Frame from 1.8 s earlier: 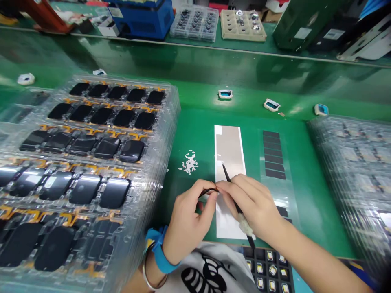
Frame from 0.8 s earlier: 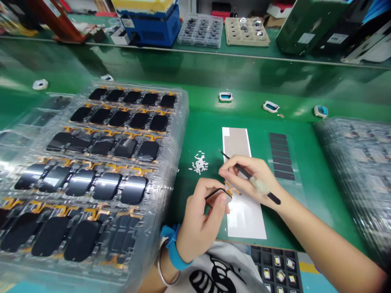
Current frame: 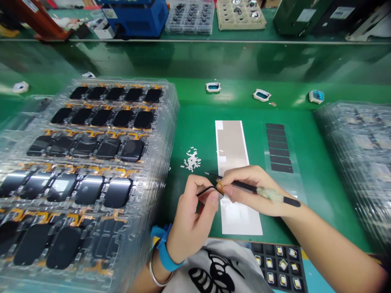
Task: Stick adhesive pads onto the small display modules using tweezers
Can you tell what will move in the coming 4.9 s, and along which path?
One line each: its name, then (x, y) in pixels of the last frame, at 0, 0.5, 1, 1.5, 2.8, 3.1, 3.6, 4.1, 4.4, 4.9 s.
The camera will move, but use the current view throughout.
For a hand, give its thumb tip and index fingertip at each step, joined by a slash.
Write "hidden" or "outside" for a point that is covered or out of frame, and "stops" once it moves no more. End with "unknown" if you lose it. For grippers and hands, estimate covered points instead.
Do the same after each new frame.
black tweezers with taped grip: (254, 189) (253, 190) (249, 189) (247, 191) (309, 176) (304, 173) (301, 170) (320, 208) (305, 214) (304, 213)
small display module with orange flex cable: (210, 192) (209, 194) (208, 193) (207, 189) (249, 202) (251, 200) (252, 200) (227, 191) stops
beige adhesive pad: hidden hidden hidden hidden (241, 171) (241, 171) (244, 175) (243, 194) (230, 192) (231, 192)
left hand: (214, 190)/(212, 194) (215, 192)/(213, 194) (214, 193)/(211, 190) (210, 185)/(210, 189) (250, 204)/(255, 207) (249, 203)/(254, 201) (248, 202)/(252, 204) (230, 184)/(229, 188) (225, 183)/(227, 186) (227, 185)/(227, 186)
right hand: (221, 189)/(221, 200) (220, 191)/(221, 200) (215, 187)/(218, 196) (214, 188)/(215, 194) (272, 169)/(269, 172) (268, 169)/(276, 173) (270, 168)/(277, 173) (281, 195)/(295, 198) (267, 197)/(280, 202) (267, 197)/(282, 202)

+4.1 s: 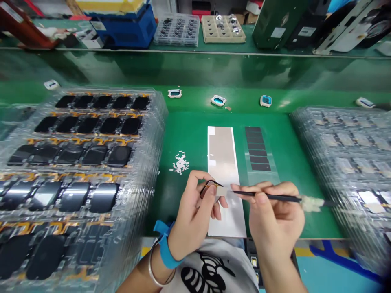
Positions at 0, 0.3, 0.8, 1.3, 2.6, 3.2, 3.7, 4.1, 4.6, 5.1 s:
black tweezers with taped grip: (286, 198) (275, 204) (274, 204) (275, 204) (340, 194) (338, 209) (339, 208) (349, 209) (381, 250) (341, 247)
small display module with orange flex cable: (211, 190) (211, 189) (212, 189) (212, 189) (231, 199) (264, 206) (263, 208) (261, 205) (230, 211) (221, 204)
beige adhesive pad: (225, 191) (214, 191) (215, 191) (215, 191) hidden hidden hidden hidden hidden hidden
black adhesive pad: hidden hidden hidden hidden (272, 195) (272, 195) (280, 200) (282, 200) (252, 218) hidden
left hand: (213, 182)/(213, 186) (208, 182)/(211, 185) (210, 184)/(211, 185) (210, 183)/(212, 185) (234, 199)/(233, 203) (267, 210)/(271, 211) (264, 211)/(270, 208) (262, 210)/(268, 206) (250, 216)/(259, 213) (230, 203)/(235, 191)
right hand: (257, 189)/(267, 191) (245, 193)/(256, 196) (245, 192)/(257, 196) (246, 193)/(256, 196) (297, 181)/(303, 185) (299, 202)/(303, 203) (297, 201)/(301, 202) (317, 199)/(324, 202) (298, 230)/(331, 237) (269, 222)/(297, 228)

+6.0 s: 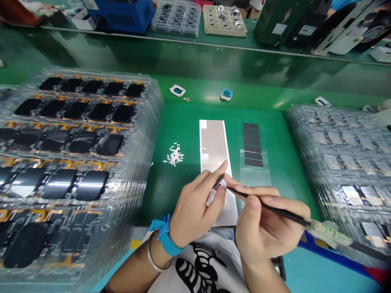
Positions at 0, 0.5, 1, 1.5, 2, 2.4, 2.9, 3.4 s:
black tweezers with taped grip: (299, 220) (295, 217) (292, 213) (293, 216) (289, 219) (290, 219) (290, 221) (300, 214)
right hand: (248, 196)/(267, 199) (244, 193)/(264, 198) (245, 192)/(263, 196) (244, 193)/(262, 196) (242, 194)/(260, 198) (242, 195)/(258, 199) (240, 198)/(258, 201) (256, 195)/(271, 193)

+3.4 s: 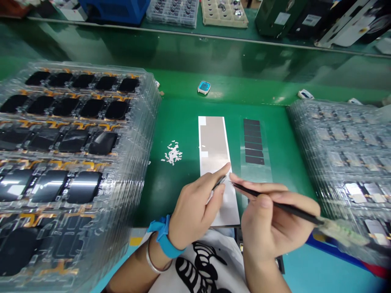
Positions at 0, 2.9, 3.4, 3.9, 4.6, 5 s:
black tweezers with taped grip: (307, 216) hidden hidden hidden (217, 200) (214, 199)
small display module with orange flex cable: (219, 182) outside (383, 222) hidden hidden hidden
small display module with orange flex cable: (15, 251) hidden hidden (217, 202) (186, 180) (186, 179)
right hand: (258, 195)/(275, 194) outside outside/(381, 193) unknown

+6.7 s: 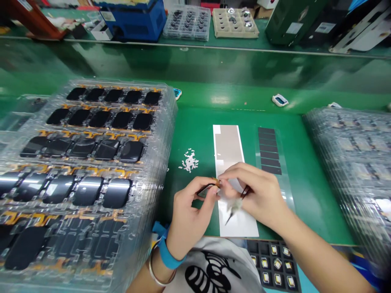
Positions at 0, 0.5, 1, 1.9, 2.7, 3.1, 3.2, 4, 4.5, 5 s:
black tweezers with taped grip: (242, 196) (211, 156) (238, 171) (234, 181) (247, 203) (245, 215) (256, 195) (241, 173) stops
left hand: (215, 188)/(220, 188) (222, 195)/(223, 197) (206, 183)/(200, 187) (205, 183)/(204, 185) (201, 179)/(198, 183) (204, 181)/(203, 185) (203, 182)/(204, 185) (207, 186)/(207, 189) (212, 189)/(209, 188) (213, 190)/(209, 187)
right hand: (225, 180)/(221, 184) (203, 159)/(208, 165) (206, 181)/(211, 188) (206, 182)/(209, 189) (220, 189)/(209, 187) (222, 191)/(219, 195) (223, 182)/(224, 186) (208, 193)/(216, 193) (210, 193)/(220, 191) (210, 191)/(220, 193)

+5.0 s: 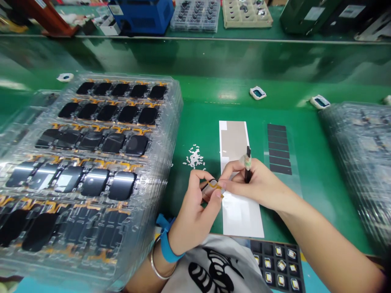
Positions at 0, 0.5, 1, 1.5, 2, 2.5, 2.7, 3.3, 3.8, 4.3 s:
black tweezers with taped grip: (248, 168) (278, 145) (296, 170) (291, 169) (308, 168) (310, 205) (305, 202) (302, 199) (303, 203) (311, 204)
small display module with orange flex cable: (211, 190) (213, 190) (241, 198) (239, 194) (237, 191) (229, 190) (229, 192) (229, 190) (225, 191) (222, 193)
white backing sheet with beige pads: (239, 176) (239, 176) (239, 176) (239, 176) (240, 174) (242, 186) stops
beige adhesive pad: hidden (238, 169) (238, 169) (238, 169) (247, 171) (231, 191) (231, 193) (230, 192) (227, 193) (219, 190)
left hand: (218, 188)/(213, 185) (218, 188)/(214, 187) (240, 199)/(246, 204) (236, 195)/(243, 200) (237, 193)/(240, 194) (228, 184)/(225, 186) (228, 184)/(225, 186) (228, 182)/(228, 186) (227, 181)/(223, 185) (238, 186)/(220, 187)
right hand: (214, 188)/(224, 191) (261, 136)/(249, 159) (263, 170)/(273, 169) (261, 168)/(268, 168) (282, 170)/(290, 169) (270, 194)/(289, 198) (267, 192)/(285, 196) (266, 190)/(282, 194) (263, 194)/(280, 197) (276, 196)/(293, 196)

